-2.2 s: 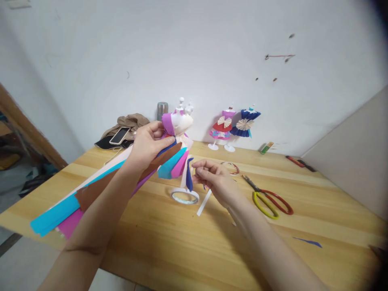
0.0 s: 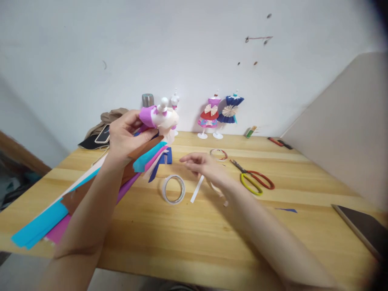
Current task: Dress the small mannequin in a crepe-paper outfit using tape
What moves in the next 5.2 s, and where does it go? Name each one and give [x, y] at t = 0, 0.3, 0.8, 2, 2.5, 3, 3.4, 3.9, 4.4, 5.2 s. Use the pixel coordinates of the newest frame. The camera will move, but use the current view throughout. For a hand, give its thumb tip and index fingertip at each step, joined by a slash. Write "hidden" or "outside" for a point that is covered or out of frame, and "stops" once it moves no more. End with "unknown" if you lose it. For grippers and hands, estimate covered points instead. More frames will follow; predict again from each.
small mannequin with multicolored paper skirt: [159, 139] [161, 138] [161, 139] [165, 140] [165, 141] [163, 140] [152, 132] [139, 121] [158, 133] [154, 126]
scissors with yellow and red handles: [249, 176] [246, 176] [247, 170] [199, 165] [199, 164] [198, 163] [201, 176] [192, 210] stops
straight white tape backing strip: [197, 188] [197, 188] [197, 188] [197, 188] [197, 188] [197, 188] [197, 188] [197, 188] [197, 188] [202, 177]
left hand: [162, 130]/[155, 119] [163, 128]/[157, 122] [161, 130]/[157, 120] [168, 131]/[164, 124] [168, 131]/[164, 124] [164, 131]/[161, 121] [154, 123]/[147, 113] [145, 113]/[132, 104] [158, 123]/[154, 116] [158, 119]/[149, 113]
right hand: [184, 167]/[181, 163] [244, 169]/[241, 174] [246, 169]/[241, 162] [197, 164]/[191, 159] unknown

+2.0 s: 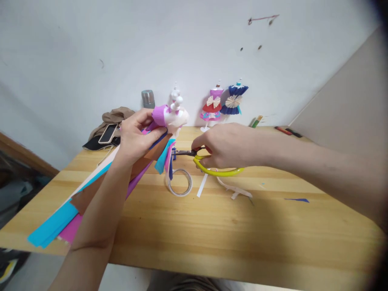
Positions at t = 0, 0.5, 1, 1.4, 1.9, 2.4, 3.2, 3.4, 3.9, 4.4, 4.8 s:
small mannequin with multicolored paper skirt: [168, 136] [167, 137] [165, 136] [154, 129] [140, 117] [159, 129] [155, 122] [158, 122] [179, 138] [192, 150] [195, 153]
white tape roll: [179, 183] [179, 183] [179, 183] [179, 183] [179, 183] [179, 183] [178, 185] [189, 175] [213, 166] [216, 168] [216, 168]
scissors with yellow and red handles: [205, 159] [204, 158] [204, 156] [207, 171] [199, 205] [199, 205] [200, 206] [206, 197] [230, 184] [230, 188] [230, 188]
straight white tape backing strip: [202, 185] [202, 185] [202, 185] [202, 185] [202, 185] [202, 185] [207, 172] [210, 174] [217, 182] stops
left hand: [170, 126]/[165, 119] [170, 126]/[165, 119] [166, 126]/[162, 116] [155, 119]/[148, 108] [145, 109]/[131, 101] [159, 118]/[155, 112] [159, 115]/[149, 109] [161, 116]/[151, 109] [181, 131]/[175, 122] [193, 144]/[187, 133] [196, 148]/[189, 133]

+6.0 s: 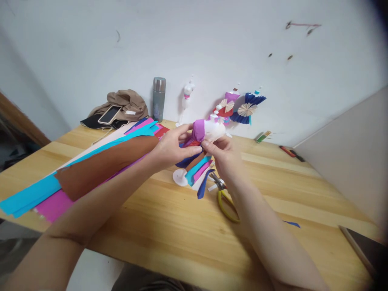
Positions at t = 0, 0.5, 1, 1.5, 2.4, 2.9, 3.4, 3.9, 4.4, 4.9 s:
left hand: [203, 149]/[205, 128] [207, 144]/[205, 138] [204, 147]/[207, 140] [206, 143]/[206, 138] [197, 145]/[203, 147] [201, 144]/[204, 143] [202, 144]/[203, 144] [204, 141]/[205, 137] [207, 142]/[213, 135] [207, 143]/[210, 137]
right hand: [199, 141]/[199, 139] [196, 144]/[197, 140] [198, 143]/[196, 141] [203, 144]/[196, 142] [205, 145]/[204, 146] [204, 143]/[204, 146] [205, 142]/[204, 143] [206, 142]/[207, 145] stops

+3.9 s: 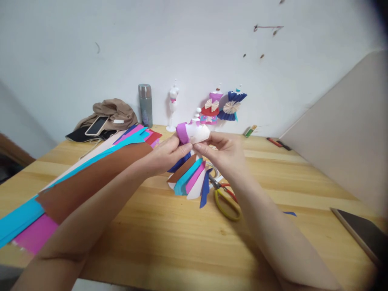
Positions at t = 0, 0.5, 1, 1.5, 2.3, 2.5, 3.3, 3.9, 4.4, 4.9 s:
small mannequin with multicolored paper skirt: [191, 154] [192, 154] [192, 155] [178, 141] [173, 138] [173, 139] [176, 141] [174, 141] [169, 138] [169, 138]
left hand: [192, 143]/[193, 139] [195, 144]/[200, 136] [195, 145]/[197, 138] [183, 129]/[184, 127] [175, 124]/[175, 120] unknown
right hand: [193, 144]/[195, 148] [194, 144]/[195, 148] [192, 145]/[196, 148] [202, 139]/[203, 137] [189, 154]/[190, 160] [188, 155]/[189, 160] [194, 147]/[200, 156] [191, 151]/[198, 161] [191, 145]/[188, 151] [194, 142]/[191, 145]

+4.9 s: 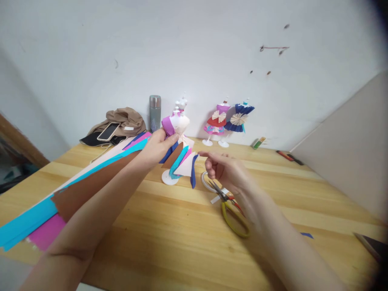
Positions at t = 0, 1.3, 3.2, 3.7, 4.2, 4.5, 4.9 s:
small mannequin with multicolored paper skirt: [178, 146] [195, 161] [176, 204] [178, 198] [182, 201] stops
left hand: [181, 134]/[183, 130] [205, 154]/[203, 153] [164, 185]/[160, 209] [168, 182]/[162, 190] [186, 185]/[187, 189] [189, 188]/[187, 190] [186, 188]/[188, 188]
right hand: [204, 152]/[199, 154] [197, 153]/[194, 151] [167, 191]/[176, 190] [191, 180]/[197, 187] [192, 180]/[193, 184] [193, 176]/[193, 183] [193, 182]/[193, 185]

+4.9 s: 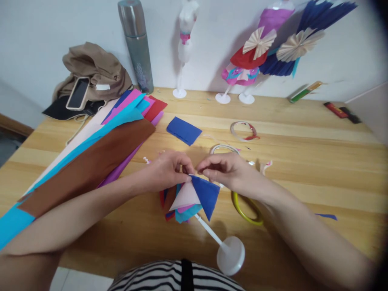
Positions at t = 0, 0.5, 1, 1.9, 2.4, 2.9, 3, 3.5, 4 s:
small mannequin with multicolored paper skirt: [185, 194] [186, 195] [186, 195] [181, 194] [180, 195] [179, 193] [178, 193] [174, 191] [172, 191]
left hand: [188, 178]/[190, 180] [188, 178]/[196, 179] [188, 175]/[191, 180] [179, 188]/[179, 195] [178, 186]/[179, 193] [171, 188]/[172, 196] [168, 189]/[170, 194] [156, 192]/[160, 197] [153, 194]/[155, 202]
right hand: [198, 175]/[198, 174] [193, 185]/[196, 186] [193, 185]/[198, 189] [195, 174]/[193, 172] [183, 178]/[187, 184] [184, 177]/[189, 184] [185, 177]/[189, 183] [184, 177]/[188, 184] [181, 175]/[183, 179]

